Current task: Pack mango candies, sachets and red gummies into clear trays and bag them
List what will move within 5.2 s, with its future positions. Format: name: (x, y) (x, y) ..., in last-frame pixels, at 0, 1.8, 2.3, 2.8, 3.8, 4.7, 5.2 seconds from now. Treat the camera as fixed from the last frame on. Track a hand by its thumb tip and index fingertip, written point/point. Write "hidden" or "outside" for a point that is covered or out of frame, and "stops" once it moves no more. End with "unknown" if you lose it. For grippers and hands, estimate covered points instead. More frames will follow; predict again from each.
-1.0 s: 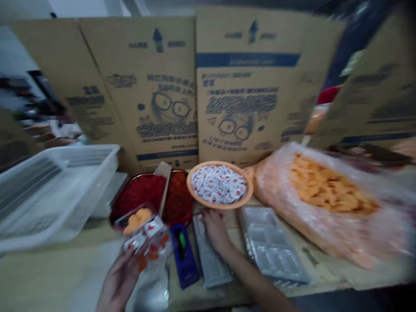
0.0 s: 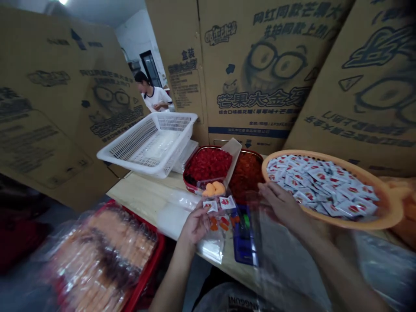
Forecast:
clear tray filled with candies and sachets: (217, 206) (267, 204) (273, 205) (282, 193) (263, 161) (242, 180) (239, 176)
clear plastic tray lid: (276, 238) (267, 202) (273, 204) (282, 191) (263, 160) (242, 178) (239, 175)
clear plastic bag: (188, 225) (188, 225) (197, 224) (229, 195) (230, 200) (224, 215) (227, 219)
left hand: (209, 207)/(208, 195) (204, 211)/(205, 205) (202, 209)/(201, 206) (214, 192)/(212, 198) (227, 211)/(219, 210) (224, 201)/(223, 201) (218, 196)/(220, 192)
right hand: (257, 184)/(259, 195) (279, 200)/(273, 193) (285, 200)/(280, 192) (297, 189)/(293, 179) (274, 162)/(275, 155) (253, 176)/(250, 168) (250, 172)/(247, 166)

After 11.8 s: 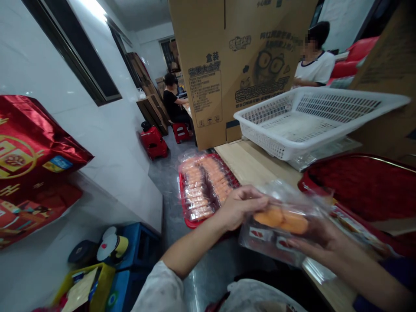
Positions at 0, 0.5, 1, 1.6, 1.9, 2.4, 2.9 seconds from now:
clear tray filled with candies and sachets: (278, 230) (266, 232) (211, 213) (202, 209) stops
clear plastic tray lid: (278, 227) (264, 228) (207, 209) (199, 205) (197, 206) (202, 210) hidden
clear plastic bag: (283, 224) (269, 231) (211, 213) (202, 209) stops
left hand: (266, 198)/(262, 198) (198, 212)/(206, 194) (198, 204)/(203, 185) (185, 219)/(183, 201) (191, 213)/(186, 202) (199, 218)/(197, 209) (177, 222)/(174, 223)
right hand: (288, 235)/(284, 207) (272, 235)/(274, 234) (212, 209)/(217, 207) (217, 208)/(216, 198) (217, 209)/(208, 199) (223, 217)/(211, 209) (275, 215)/(269, 207)

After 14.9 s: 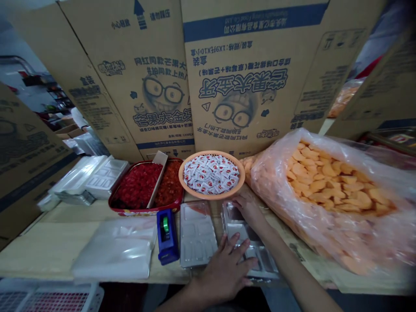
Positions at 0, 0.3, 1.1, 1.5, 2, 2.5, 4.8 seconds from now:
clear compartment tray: (248, 238) (249, 240) (267, 241) (269, 242) (279, 250) (280, 247) (176, 219)
handful of orange mango candies: hidden hidden hidden hidden (284, 204) (258, 212) (187, 199)
left hand: (252, 288)/(259, 261) (253, 288)/(258, 260) (247, 236)/(235, 219) (247, 237)/(235, 221) (269, 247)/(251, 215) (268, 250)/(251, 213) (184, 231)/(180, 203)
right hand: (232, 201)/(230, 202) (234, 200)/(232, 201) (304, 179)/(300, 179) (307, 184)/(302, 185) (299, 205)/(285, 201) (270, 220)/(255, 218) unknown

